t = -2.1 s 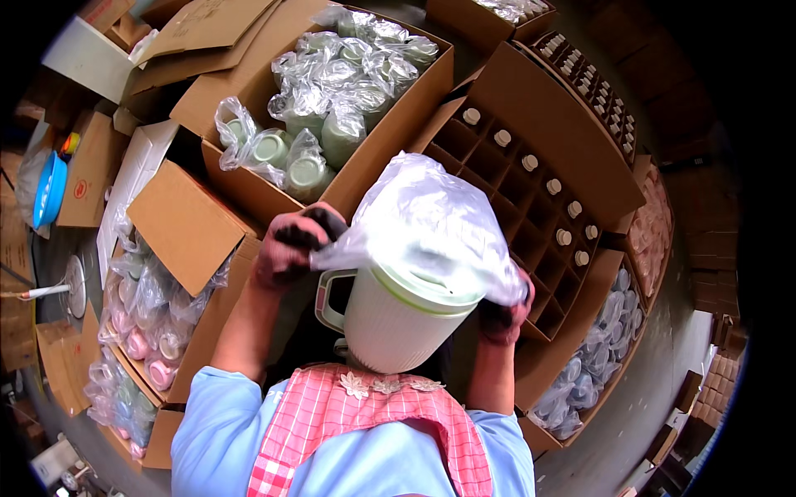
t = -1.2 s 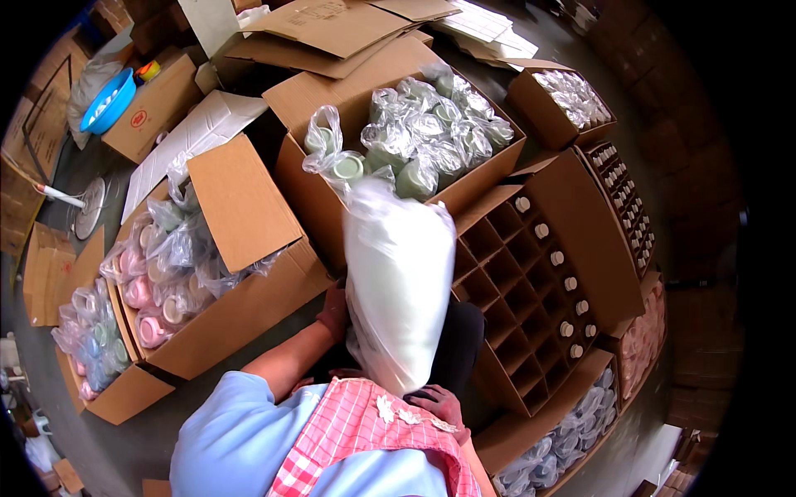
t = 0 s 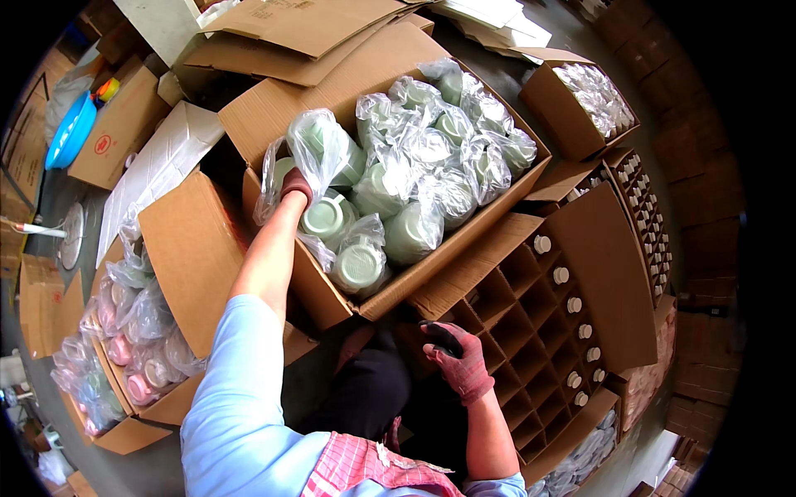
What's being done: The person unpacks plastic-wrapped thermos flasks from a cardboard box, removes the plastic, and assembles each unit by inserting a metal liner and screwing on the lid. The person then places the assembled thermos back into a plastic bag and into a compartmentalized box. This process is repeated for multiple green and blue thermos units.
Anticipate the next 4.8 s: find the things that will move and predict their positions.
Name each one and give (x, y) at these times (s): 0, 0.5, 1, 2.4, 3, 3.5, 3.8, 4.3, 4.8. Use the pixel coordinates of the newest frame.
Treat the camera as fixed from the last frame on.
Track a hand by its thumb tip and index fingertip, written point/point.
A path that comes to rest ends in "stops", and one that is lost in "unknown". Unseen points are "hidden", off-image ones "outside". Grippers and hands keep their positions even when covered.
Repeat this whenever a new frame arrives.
green thermos flask: (326, 149) (341, 155) (349, 154) stops
clear plastic bag: (321, 152) (339, 159) (348, 149) stops
green thermos flask: (381, 190) (381, 190) (381, 189) (458, 478) (459, 475) (496, 473) (492, 463) (499, 450) (493, 382)
clear plastic bag: (387, 181) (387, 181) (387, 177) (604, 433) (562, 345) stops
round green base cap: hidden hidden hidden outside outside outside outside (552, 496) (545, 412)
left hand: (320, 172)/(313, 175) (324, 183)/(321, 185) (361, 180)/(358, 175) (412, 489)/(463, 419) (437, 482)/(465, 463) outside/(437, 480) (369, 458)/(400, 399) (415, 450)/(421, 381) (427, 394)/(429, 328)
right hand: (427, 350)/(425, 327) (434, 357)/(434, 335) (440, 360)/(437, 339) unknown

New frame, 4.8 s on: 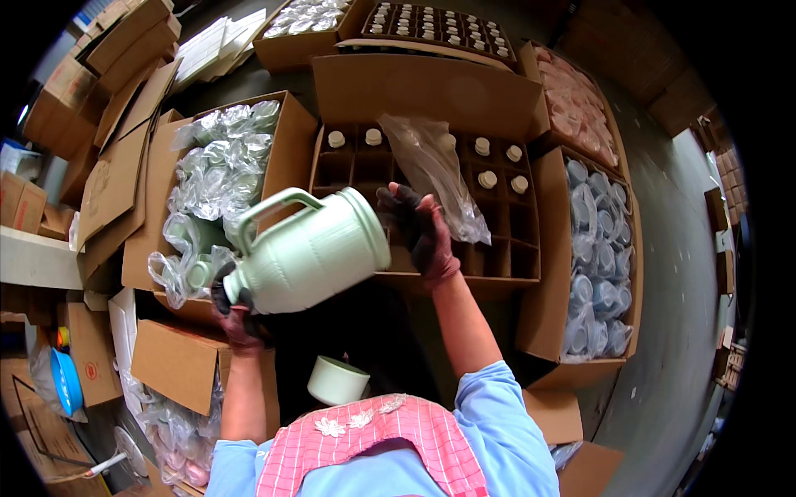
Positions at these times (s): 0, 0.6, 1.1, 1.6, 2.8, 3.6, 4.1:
green thermos flask: (311, 255) (282, 242) (280, 233) (270, 248) (286, 363) (366, 350) (275, 338)
silver thermos liner with white stopper: (373, 137) (373, 137) (377, 144) (319, 248) (314, 376) (317, 356) (293, 337)
left hand: (238, 301)/(230, 269) (223, 262)/(240, 260) (224, 261)/(242, 249) (201, 268)/(220, 246) (218, 352)/(232, 340) (331, 441)/(234, 361) (247, 347)/(246, 319)
right hand: (437, 193)/(394, 194) (361, 221)/(362, 206) (378, 154)/(383, 129) (392, 179)/(330, 138) (347, 392)/(338, 334) (440, 298)/(403, 293) (329, 355)/(305, 297)

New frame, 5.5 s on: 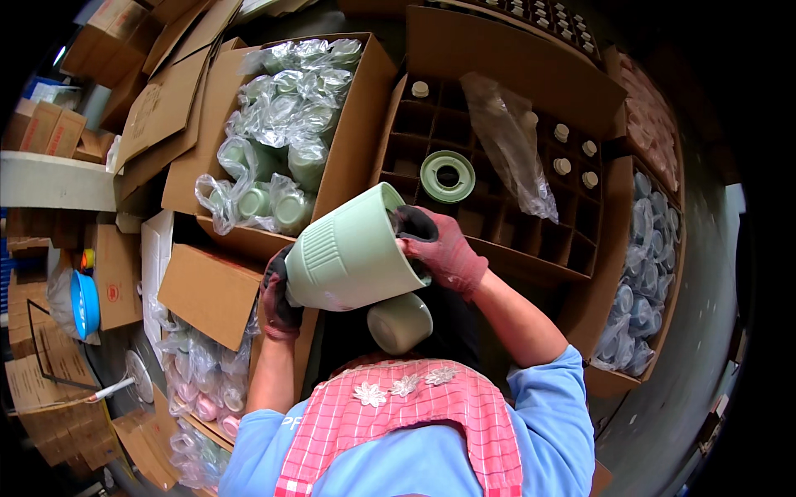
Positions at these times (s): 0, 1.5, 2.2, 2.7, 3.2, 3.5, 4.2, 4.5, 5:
green thermos flask: (352, 252) (344, 271) (369, 261) (372, 248) (379, 241) (394, 244) (391, 232) (384, 226) (373, 224)
round green base cap: (446, 175) (396, 273) (469, 232) (468, 222) (486, 208) (476, 202) (490, 194) (482, 195) (465, 215)
left hand: (274, 273)/(289, 248) (281, 264)/(303, 249) (317, 333)/(241, 251) (289, 300)/(277, 234) (313, 311)/(267, 243) (343, 318)/(319, 289) (332, 311)/(285, 256) (297, 282)/(274, 228) (273, 243)/(265, 213)
right hand: (394, 243)/(392, 227) (421, 350)/(419, 266) (464, 245)/(450, 224) (483, 249)/(461, 211) (487, 250)/(471, 205) (481, 195)/(466, 188) (483, 207)/(471, 188) (507, 230)/(469, 205) (483, 257)/(464, 182)

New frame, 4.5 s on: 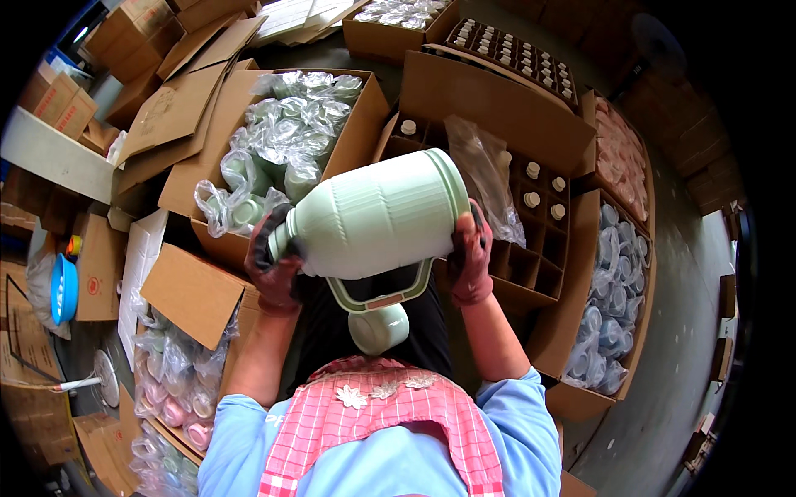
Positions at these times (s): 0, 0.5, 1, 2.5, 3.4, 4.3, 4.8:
green thermos flask: (373, 217) (363, 218) (380, 233) (376, 216) (362, 291) (307, 228) (351, 214)
small green cup lid: (378, 327) (378, 327) (378, 327) (378, 327) hidden (420, 273) (403, 274)
round green base cap: (451, 193) (437, 207) (445, 214) (443, 181) (373, 275) (263, 187) (296, 162)
left hand: (295, 257)/(280, 214) (277, 227)/(272, 205) (335, 276)/(309, 230) (291, 243)/(296, 206) (292, 283)/(313, 247) (285, 258)/(298, 235) (304, 244)/(325, 225)
right hand: (472, 223)/(442, 210) (452, 243)/(438, 192) (438, 230)/(438, 197) (480, 209)/(454, 181) (441, 273)/(420, 252) (428, 318)/(458, 250) (412, 284)/(414, 255)

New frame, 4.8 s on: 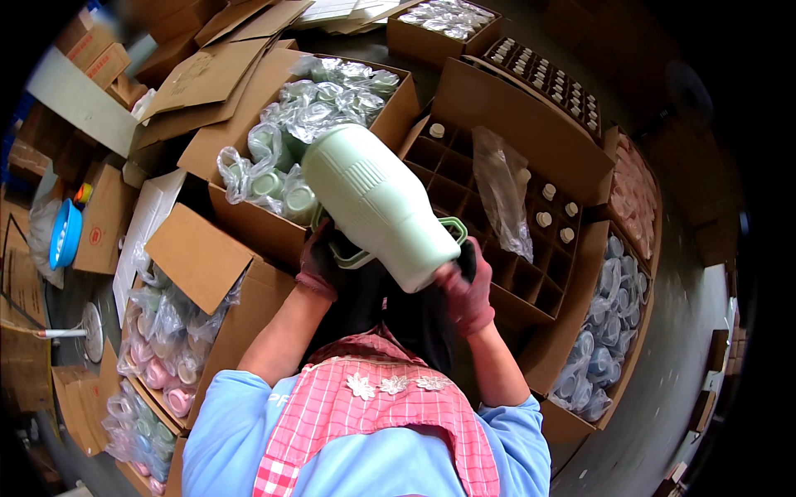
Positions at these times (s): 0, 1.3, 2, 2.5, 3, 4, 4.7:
green thermos flask: (373, 199) (391, 294) (391, 294) (391, 294) (359, 266) (485, 326) (486, 472)
clear plastic bag: (501, 190) (428, 152) (413, 178) (400, 222) (405, 249) (541, 361) (500, 493)
small green cup lid: (423, 256) hidden hidden hidden hidden hidden outside
round green base cap: (330, 139) (399, 262) (399, 262) (399, 262) hidden hidden hidden
left hand: (325, 218)/(349, 203) (367, 130)/(380, 143) (349, 188)/(362, 174) (312, 304)/(305, 284) (301, 279)/(298, 261) (365, 392)/(394, 375) (537, 361)/(546, 367)
right hand: (430, 267)/(435, 241) (431, 211)/(427, 204) (464, 211)/(458, 206) (444, 329)/(447, 312) (413, 373)/(419, 358) (447, 319)/(448, 310) (459, 495)/(477, 487)

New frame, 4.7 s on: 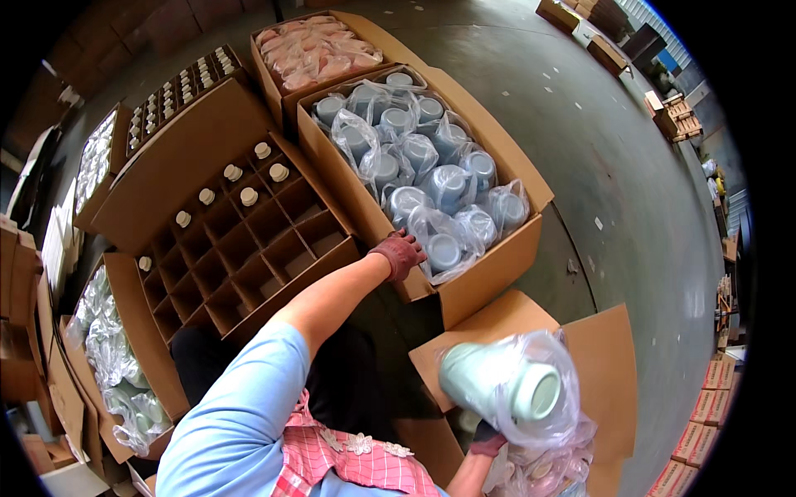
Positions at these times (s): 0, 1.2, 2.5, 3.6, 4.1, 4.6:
green thermos flask: (498, 383) (540, 313) (417, 249) (121, 434) hidden hidden
clear plastic bag: (529, 388) (569, 325) (422, 217) (117, 427) hidden hidden
small green cup lid: (535, 391) (596, 324) (411, 240) (121, 434) hidden hidden
blue thermos flask: (442, 251) (430, 251) (205, 302) (74, 391) (180, 404) (188, 421)
clear plastic bag: (443, 242) (427, 248) (186, 270) (32, 369) (98, 451) (203, 357)
left hand: (398, 270)/(417, 258) (400, 247)/(404, 243) (102, 299)/(89, 277) unknown
right hand: (509, 416)/(511, 397) (538, 348)/(543, 336) (438, 220)/(439, 216) (281, 269)/(272, 264) (208, 304)/(206, 308) (103, 237)/(107, 234)

